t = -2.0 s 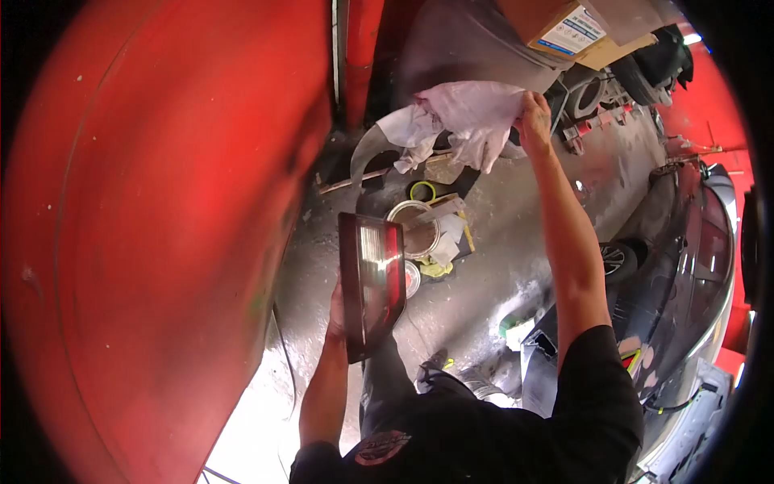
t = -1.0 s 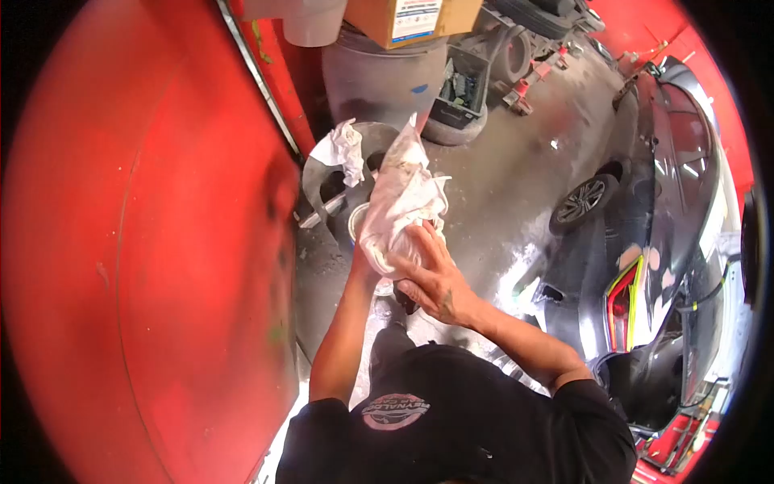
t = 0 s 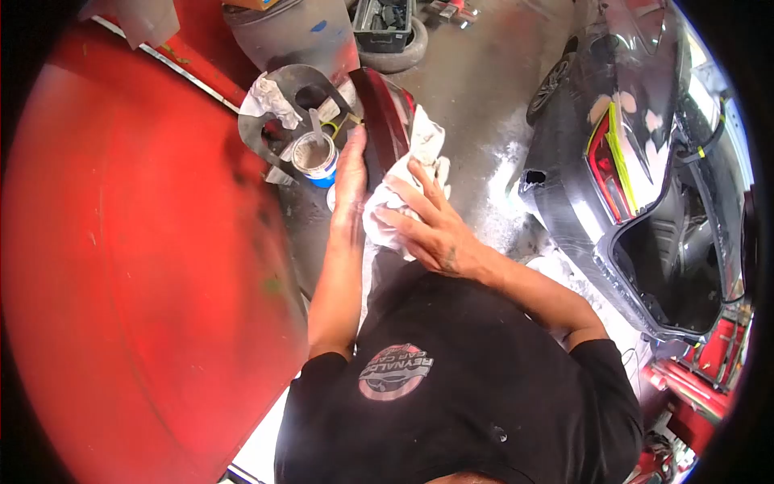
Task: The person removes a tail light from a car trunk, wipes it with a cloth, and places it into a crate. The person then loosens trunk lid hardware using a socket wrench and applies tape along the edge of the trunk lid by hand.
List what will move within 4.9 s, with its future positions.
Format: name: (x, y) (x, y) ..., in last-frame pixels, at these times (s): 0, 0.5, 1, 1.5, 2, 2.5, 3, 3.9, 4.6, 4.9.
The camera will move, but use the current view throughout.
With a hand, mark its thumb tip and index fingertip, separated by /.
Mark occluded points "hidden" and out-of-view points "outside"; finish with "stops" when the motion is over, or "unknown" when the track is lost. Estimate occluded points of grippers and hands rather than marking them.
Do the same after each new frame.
red and black tail light: (389, 136) (403, 159) (392, 141) (419, 108) (413, 79) (400, 52) (432, 51) (398, 46) (448, 102) (392, 83)
white wiping cloth: (408, 181) (430, 227) (436, 170) (484, 130) (495, 77) (480, 137) (506, 73) (482, 119) (498, 19) (457, 170)
left hand: (358, 128)/(381, 127) (373, 141)/(380, 142) (366, 142)/(358, 130) (355, 120)/(363, 90) (399, 127)/(325, 64) (365, 93)/(314, 42) (417, 103)/(346, 31) (370, 77)/(335, 37) (441, 128)/(383, 66) (337, 95)/(354, 69)
right hand: (406, 232)/(383, 215) (445, 255)/(431, 226) (440, 188)/(443, 130) (480, 147)/(466, 99) (504, 90)/(498, 50) (488, 144)/(484, 125) (492, 79)/(501, 60) (483, 161)/(482, 119) (492, 59)/(511, 11) (479, 190)/(467, 149)

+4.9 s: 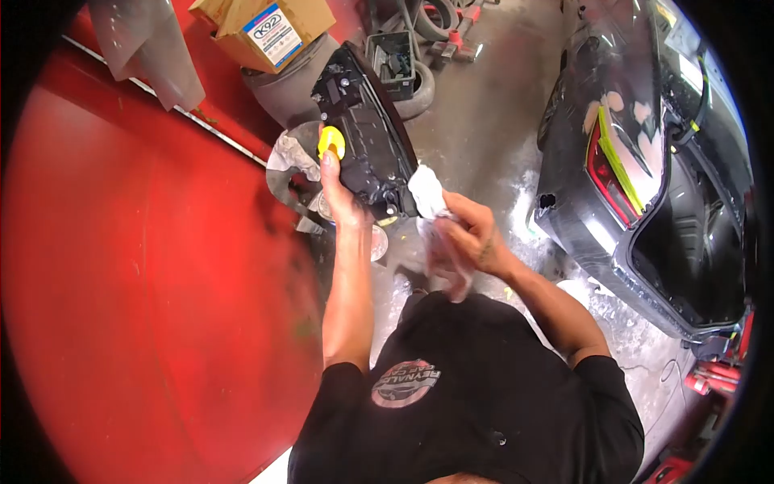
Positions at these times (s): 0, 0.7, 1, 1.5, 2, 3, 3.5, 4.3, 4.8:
red and black tail light: (366, 137) (399, 141) (400, 126) (410, 139) (422, 136) (420, 137) (414, 210) (445, 180) (438, 136)
white wiping cloth: (428, 200) (446, 142) (434, 150) (446, 158) (458, 164) (459, 177) (434, 183) (513, 146) (510, 175)
left hand: (323, 153)/(339, 130) (359, 148)/(359, 126) (374, 147)/(369, 126) (376, 147)/(373, 129) (405, 154)/(376, 122) (416, 173)/(400, 143) (381, 188)/(398, 173) (434, 183)/(446, 164) (424, 157)/(438, 145)
right hand: (449, 213)/(435, 180) (465, 155)/(454, 135) (441, 179)/(437, 138) (452, 185)/(448, 154) (457, 190)/(458, 140) (458, 213)/(457, 167) (423, 231)/(410, 196) (520, 178)/(527, 147) (503, 210)/(518, 176)

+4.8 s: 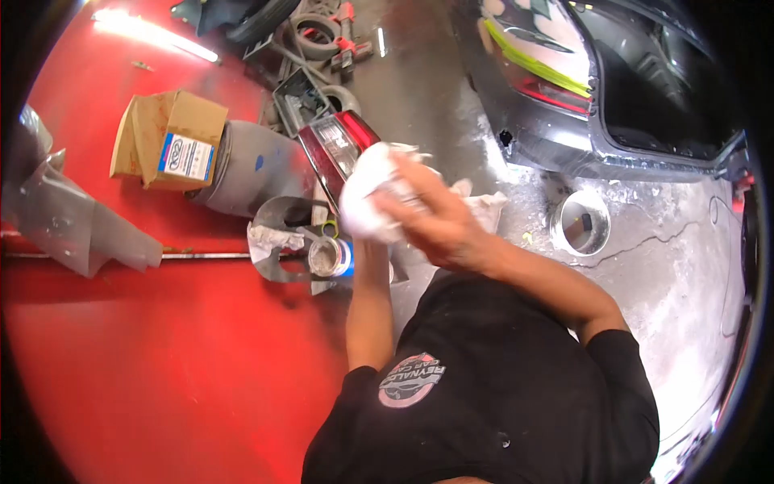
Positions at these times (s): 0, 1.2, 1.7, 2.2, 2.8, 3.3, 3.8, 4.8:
red and black tail light: (348, 163) (349, 190) (355, 174) (345, 143) (378, 130) (339, 125) (307, 98) (297, 99)
white wiping cloth: (379, 190) (336, 119) (389, 105) (397, 214) (406, 141) (360, 98) (307, 74) (313, 84)
left hand: (347, 191)/(355, 170) (325, 168)/(346, 148) (332, 175)/(348, 156) (335, 149)/(326, 135) (379, 145)/(363, 141) (321, 127)/(338, 119) (288, 101)/(307, 99) (293, 99)/(298, 103)
right hand: (402, 220)/(376, 194) (343, 160)/(317, 135) (392, 117)/(383, 118) (400, 168)/(386, 176) (414, 157)/(413, 125) (367, 111)/(361, 98) (309, 72)/(311, 80) (314, 81)/(315, 82)

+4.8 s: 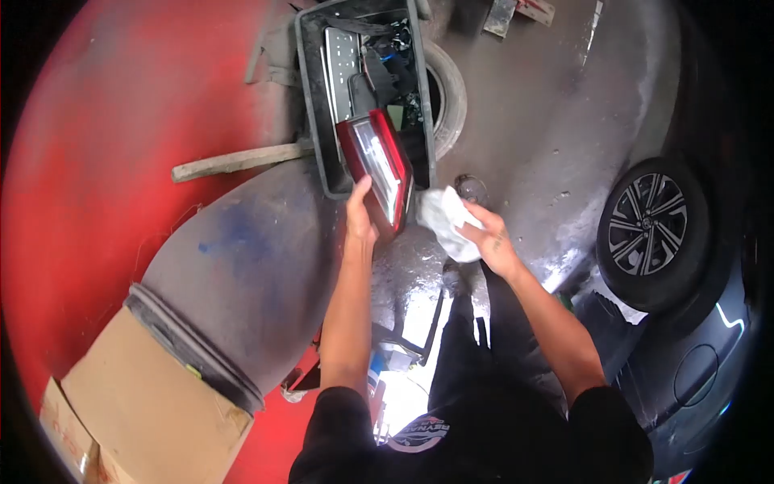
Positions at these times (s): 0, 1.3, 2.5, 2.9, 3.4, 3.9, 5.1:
white wiping cloth: (449, 221) (518, 363) outside outside outside (662, 464) (661, 462)
left hand: (369, 181)/(374, 169) (486, 330)/(483, 306) outside outside outside (658, 468)/(666, 468) (658, 464)/(665, 468)
right hand: (458, 229)/(455, 203) (523, 373)/(523, 357) outside outside outside (631, 425)/(632, 422) (643, 420)/(644, 415)

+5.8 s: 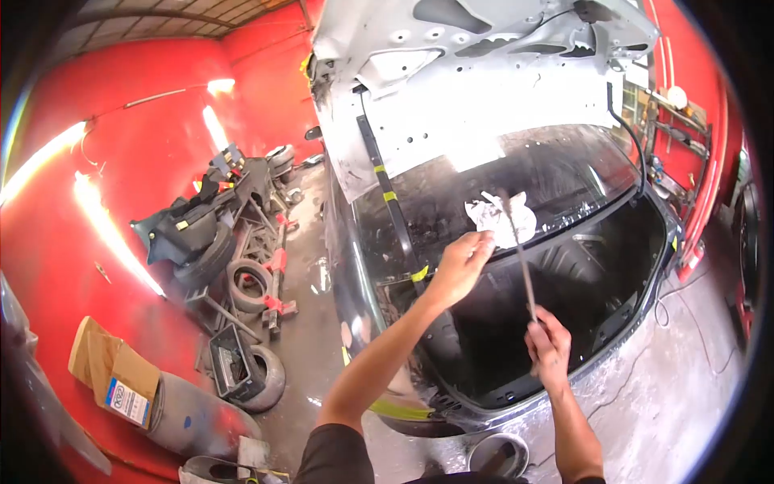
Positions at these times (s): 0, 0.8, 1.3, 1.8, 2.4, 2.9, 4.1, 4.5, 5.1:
T-handle socket wrench: (524, 266) (365, 190) (362, 152) (362, 140) (359, 135) (355, 153) stops
left hand: (492, 244)/(490, 233) (365, 167)/(369, 170) (359, 150)/(363, 148) (361, 142)/(364, 139) (362, 136)/(373, 130) (353, 149)/(360, 145) (351, 139)/(357, 139) (346, 139)/(355, 130) (355, 144)/(355, 138)
right hand: (534, 325)/(529, 310) (405, 254)/(408, 225) (379, 224)/(393, 208) (385, 210)/(392, 196) (381, 214)/(383, 217) (381, 215)/(389, 206) (370, 211)/(376, 209) (363, 221)/(359, 217) (378, 215)/(388, 201)

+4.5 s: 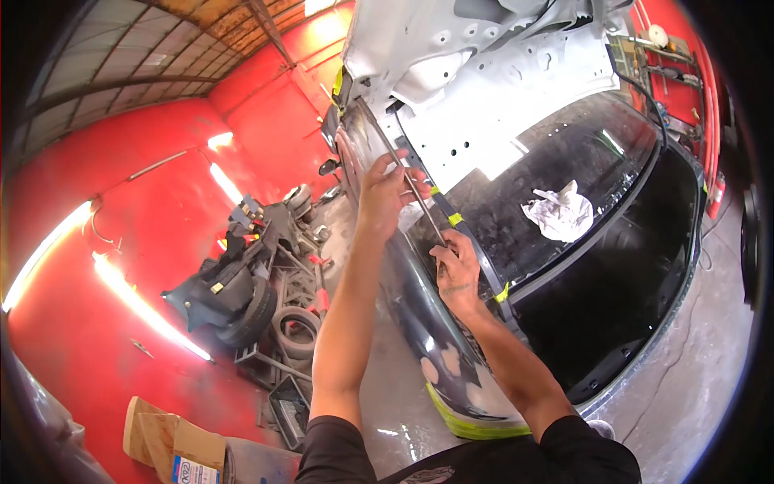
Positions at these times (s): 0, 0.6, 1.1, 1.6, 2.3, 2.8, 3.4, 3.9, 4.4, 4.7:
T-handle socket wrench: (405, 174) (410, 178) (412, 177) (413, 177) (417, 184) (410, 179) (404, 167) (411, 170) (408, 165) (405, 167)
left hand: (401, 166)/(406, 153) (414, 170)/(410, 163) (415, 167)/(409, 161) (415, 164)/(408, 161) (410, 160)/(409, 157) (402, 165)/(406, 157) (383, 147)/(391, 142) (385, 137)/(390, 135) (385, 131)/(388, 133) (383, 131)/(387, 131)
right hand: (438, 253)/(435, 250) (455, 243)/(457, 224) (458, 239)/(459, 222) (462, 238)/(460, 225) (456, 243)/(466, 234) (462, 248)/(465, 231) (449, 250)/(463, 228) (456, 242)/(466, 224) (455, 229)/(470, 208) (443, 241)/(439, 222)

